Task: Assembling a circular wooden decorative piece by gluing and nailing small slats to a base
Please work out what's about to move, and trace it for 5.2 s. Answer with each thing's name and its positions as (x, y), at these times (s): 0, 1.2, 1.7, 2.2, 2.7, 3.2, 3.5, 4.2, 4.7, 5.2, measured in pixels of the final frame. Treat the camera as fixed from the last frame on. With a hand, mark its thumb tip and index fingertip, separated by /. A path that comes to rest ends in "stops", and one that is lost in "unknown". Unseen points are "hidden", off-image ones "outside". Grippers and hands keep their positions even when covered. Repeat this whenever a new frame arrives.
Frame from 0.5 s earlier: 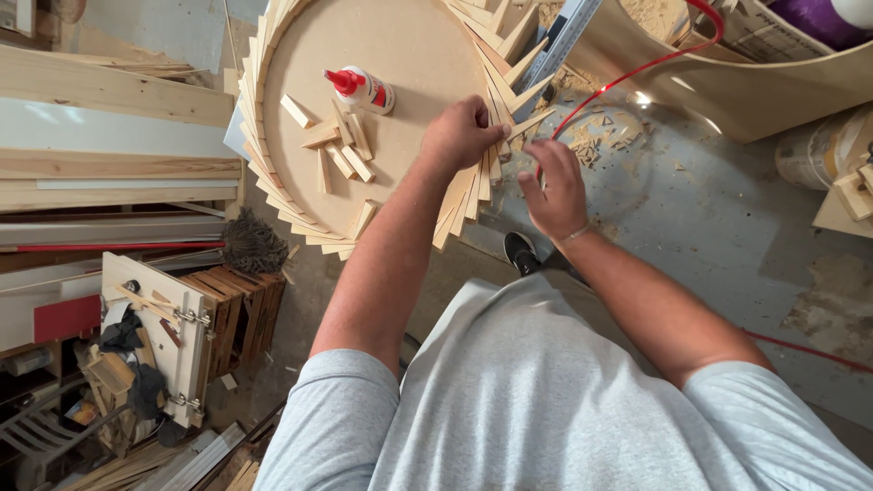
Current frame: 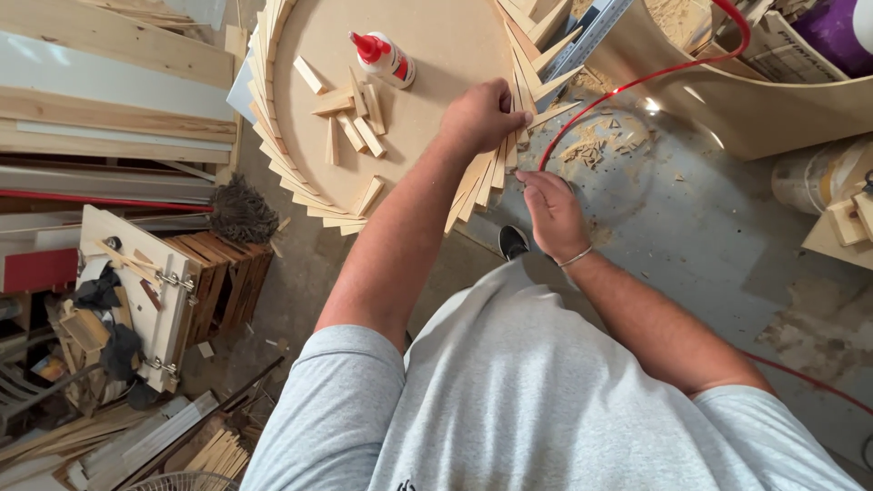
right hand: (531, 187)/(518, 174) (535, 154)/(532, 133) (570, 126)/(553, 137) (505, 212)/(496, 195) (509, 218)/(504, 209) (537, 164)/(534, 139) (541, 142)/(532, 131) (546, 147)/(546, 147) (610, 97)/(610, 109) outside

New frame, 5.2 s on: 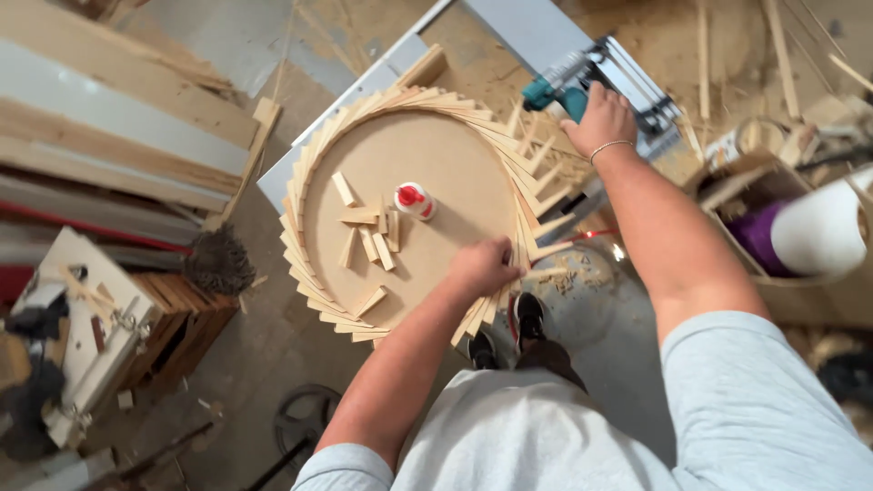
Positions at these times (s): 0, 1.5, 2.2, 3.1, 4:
teal and silver pneumatic nail gun: (576, 79) (546, 356) (546, 352) (618, 333) (587, 68)
right hand: (560, 123)/(593, 96) (532, 351)/(547, 344) (534, 350)/(531, 346) (592, 341)/(593, 361) (578, 116)/(603, 70)

